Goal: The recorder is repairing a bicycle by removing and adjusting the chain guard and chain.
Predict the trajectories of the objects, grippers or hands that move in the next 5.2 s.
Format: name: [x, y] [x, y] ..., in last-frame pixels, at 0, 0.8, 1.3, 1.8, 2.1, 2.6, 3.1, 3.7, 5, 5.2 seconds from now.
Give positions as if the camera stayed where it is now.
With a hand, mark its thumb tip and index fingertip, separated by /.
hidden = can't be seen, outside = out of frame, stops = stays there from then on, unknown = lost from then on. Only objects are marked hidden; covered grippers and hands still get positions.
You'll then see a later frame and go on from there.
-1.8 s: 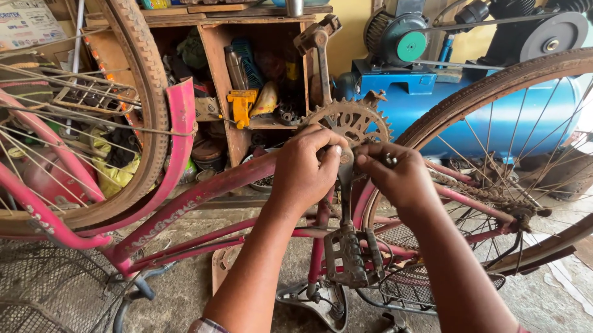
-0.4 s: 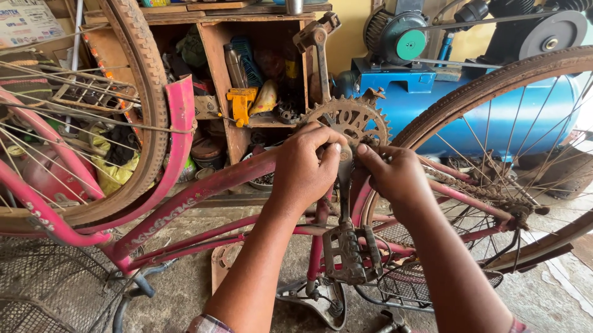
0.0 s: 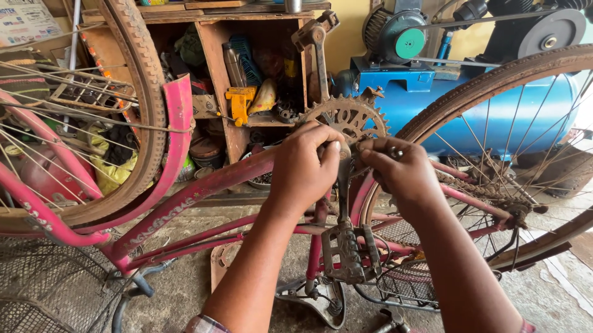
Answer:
small steel spanner: [329, 122] [324, 190] [326, 190] [327, 191] [329, 192] [328, 192] [326, 190] [327, 192] [321, 190] [319, 187]
bicycle crank with chainring and pedal: [344, 176] [337, 167] [339, 169] [339, 168] [341, 169] [340, 170] [339, 169] [339, 171] [326, 172] [328, 174]
left hand: [335, 143]/[340, 141] [317, 146]/[322, 137] [324, 150]/[329, 140] [324, 150]/[329, 139] [325, 151]/[331, 141] [325, 151]/[331, 142] [326, 153]/[331, 142] [325, 154]/[330, 142] [313, 152]/[318, 144] [316, 149]/[321, 141]
right hand: [364, 155]/[359, 153] [356, 155]/[356, 144] [352, 152]/[350, 140] [356, 150]/[354, 139] [355, 151]/[354, 141] [355, 153]/[352, 143] [359, 150]/[354, 139] [351, 156]/[352, 146] [347, 155]/[351, 161] [348, 158]/[349, 166]

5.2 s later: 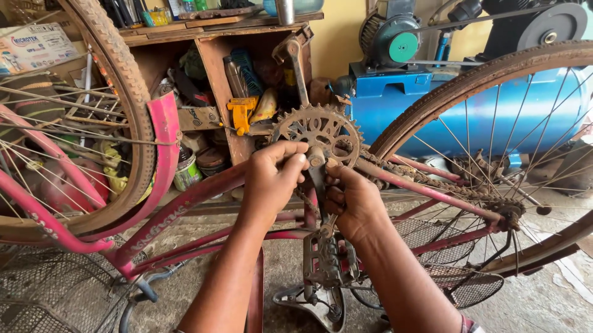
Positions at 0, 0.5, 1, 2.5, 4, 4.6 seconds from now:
small metal nut: [332, 164] [312, 157] [321, 158] hidden hidden hidden
bicycle crank with chainring and pedal: [319, 181] [324, 183] [328, 172] stops
left hand: [300, 158]/[306, 149] [315, 160]/[320, 147] [317, 160]/[321, 144] [234, 252]/[228, 253] [274, 277]/[280, 266] [333, 220]/[332, 219]
right hand: [334, 166]/[336, 174] [339, 166]/[337, 165] [325, 161]/[327, 152] [235, 270]/[238, 264] [275, 263]/[268, 260] [346, 272]/[344, 274]

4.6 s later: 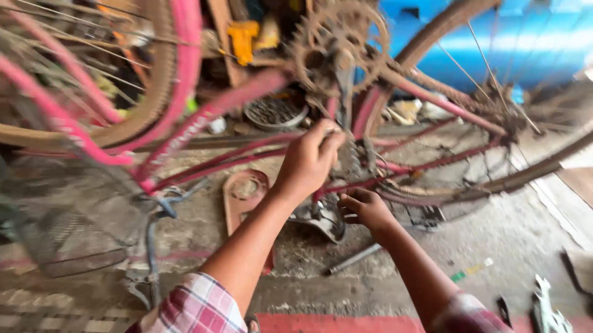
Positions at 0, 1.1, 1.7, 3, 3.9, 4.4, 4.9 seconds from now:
steel claw hammer: [363, 253] hidden [389, 264] [412, 146] [516, 139] [436, 144] [375, 150]
bicycle crank with chainring and pedal: [345, 88] [345, 88] [345, 88] [326, 105] [334, 106] [332, 106] [335, 110]
left hand: [342, 136]/[340, 137] [323, 267]/[321, 262] [326, 253]/[324, 257] [310, 85]/[315, 79] [304, 80]/[312, 75] [301, 81]/[311, 81] [303, 77]/[315, 86]
right hand: [343, 197]/[341, 200] [335, 266]/[340, 256] [382, 264]/[387, 258] [413, 118]/[406, 120] [567, 98]/[551, 101] [438, 119]/[437, 109] [374, 155]/[385, 118]

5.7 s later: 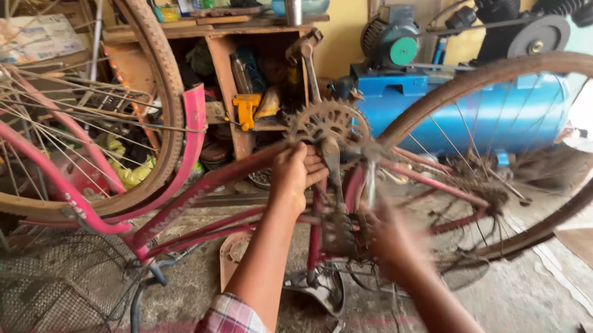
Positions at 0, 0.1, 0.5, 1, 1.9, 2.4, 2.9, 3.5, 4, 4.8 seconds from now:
steel claw hammer: [372, 205] [373, 224] [570, 232] [463, 179] [490, 173] [507, 169] [494, 171] [473, 175] [413, 185] [392, 201]
bicycle crank with chainring and pedal: [334, 171] [324, 171] [324, 170] [326, 168] [321, 170] [316, 171] [315, 170] [312, 178] [301, 179] [303, 175]
left hand: [301, 143]/[317, 150] [290, 149]/[306, 154] [291, 148]/[306, 150] [294, 146]/[306, 149] [295, 147]/[305, 149] [289, 147]/[298, 150] [295, 153]/[306, 151] [303, 156]/[306, 154] [316, 162]/[306, 150] [310, 167]/[297, 150]
right hand: [358, 199]/[356, 193] [361, 208]/[358, 198] [564, 199]/[553, 191] [447, 202]/[446, 190] [425, 220]/[423, 214] [518, 175]/[490, 190] unknown

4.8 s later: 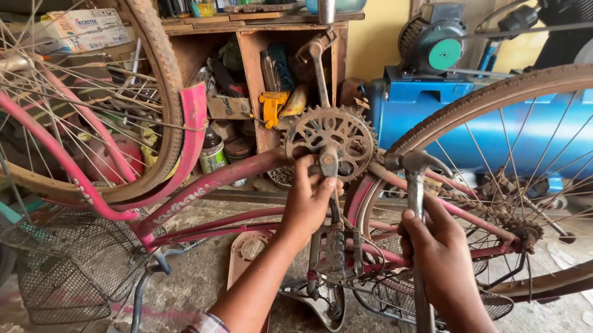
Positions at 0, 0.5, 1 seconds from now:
left hand: [332, 180]/[321, 160] [333, 186]/[338, 198] [335, 212]/[336, 233]
right hand: [405, 213]/[406, 192] [400, 208]/[402, 175] [497, 239]/[495, 231]

